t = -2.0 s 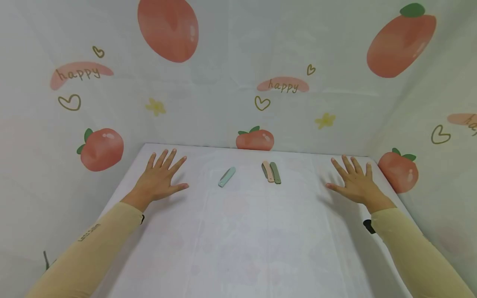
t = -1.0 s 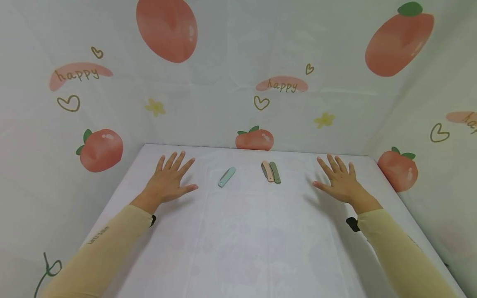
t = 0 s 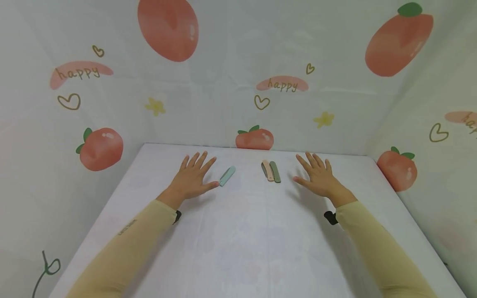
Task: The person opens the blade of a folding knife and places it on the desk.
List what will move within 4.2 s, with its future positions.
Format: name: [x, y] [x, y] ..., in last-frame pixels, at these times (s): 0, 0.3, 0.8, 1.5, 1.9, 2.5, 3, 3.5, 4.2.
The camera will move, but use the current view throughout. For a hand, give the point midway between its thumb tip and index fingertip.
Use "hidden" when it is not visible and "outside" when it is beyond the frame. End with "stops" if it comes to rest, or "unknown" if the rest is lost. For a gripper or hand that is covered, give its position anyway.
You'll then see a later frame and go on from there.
olive green folding knife: [275, 172] [275, 172] [275, 172] [275, 172] [276, 172] [280, 179] [281, 181] [277, 181] [270, 184]
right hand: [295, 167] [289, 166] [282, 163] [274, 162] [270, 165] [275, 173] [277, 173] [275, 171] [269, 174]

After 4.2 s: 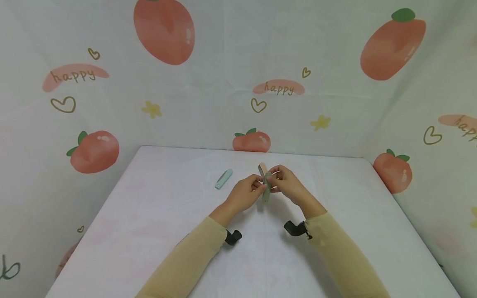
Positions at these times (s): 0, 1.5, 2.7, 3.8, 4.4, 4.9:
olive green folding knife: [267, 187] [262, 192] [260, 196] [259, 196] [260, 181] [259, 174]
left hand: [264, 185] [256, 189] [242, 185] [238, 185] [234, 176] [232, 174]
right hand: [266, 176] [262, 179] [270, 183] [269, 185] [275, 176] [276, 173]

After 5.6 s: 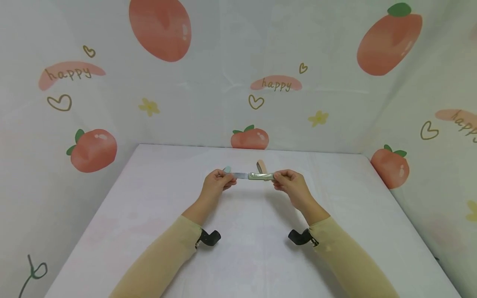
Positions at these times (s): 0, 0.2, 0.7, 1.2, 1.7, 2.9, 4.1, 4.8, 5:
olive green folding knife: [255, 176] [255, 179] [259, 186] [260, 189] [270, 190] [294, 204] [287, 205] stops
left hand: [228, 177] [229, 181] [231, 187] [233, 190] [234, 187] [248, 173] [258, 172] [253, 179] [252, 180]
right hand: [272, 175] [274, 178] [278, 185] [281, 190] [291, 192] [315, 207] [306, 198] [288, 182] [284, 177]

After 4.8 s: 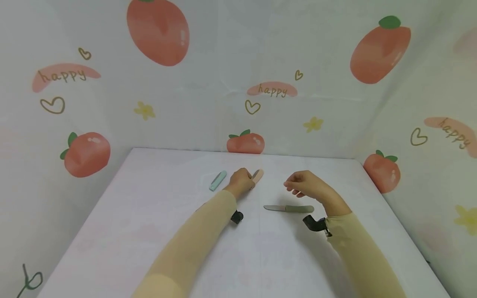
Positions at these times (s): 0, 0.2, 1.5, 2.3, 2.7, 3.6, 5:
peach pink folding knife: [256, 178] [255, 178] [252, 182] [250, 188] [249, 196] [250, 195] [249, 190]
left hand: [249, 183] [249, 184] [246, 185] [246, 191] [245, 190] [239, 184] [227, 178]
right hand: [284, 186] [280, 181] [257, 171] [251, 176] [245, 181] [252, 178] [260, 182]

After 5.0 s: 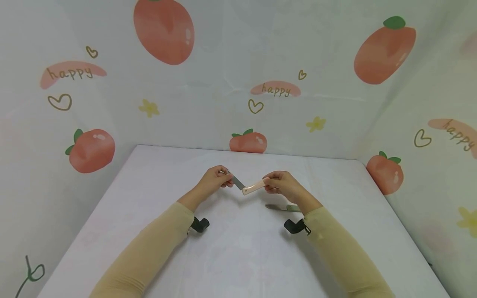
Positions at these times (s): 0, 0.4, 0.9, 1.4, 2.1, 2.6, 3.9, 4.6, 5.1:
peach pink folding knife: [251, 189] [252, 191] [252, 192] [253, 188] [253, 175] [252, 171] [252, 182] stops
left hand: [229, 177] [230, 181] [230, 181] [228, 179] [226, 172] [224, 170] [226, 182] [226, 186] [226, 186]
right hand: [262, 181] [263, 183] [263, 184] [264, 180] [269, 171] [268, 169] [268, 183] [270, 187] [271, 187]

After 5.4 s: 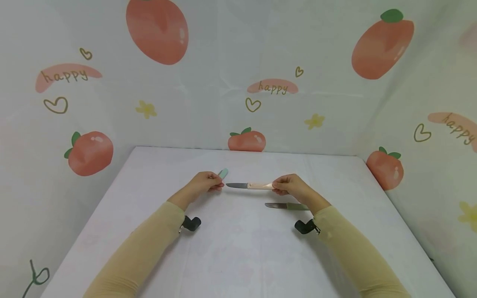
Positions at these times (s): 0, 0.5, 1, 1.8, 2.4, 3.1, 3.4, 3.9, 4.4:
light blue folding knife: [222, 175] [222, 175] [222, 175] [219, 178] [218, 180] [219, 186] [222, 188] [230, 189] [233, 189]
left hand: [219, 181] [215, 173] [214, 171] [216, 177] [214, 181] [217, 185] [219, 187] [228, 189] [232, 190]
right hand: [271, 186] [270, 191] [271, 193] [275, 190] [272, 184] [257, 178] [252, 178] [245, 180] [240, 180]

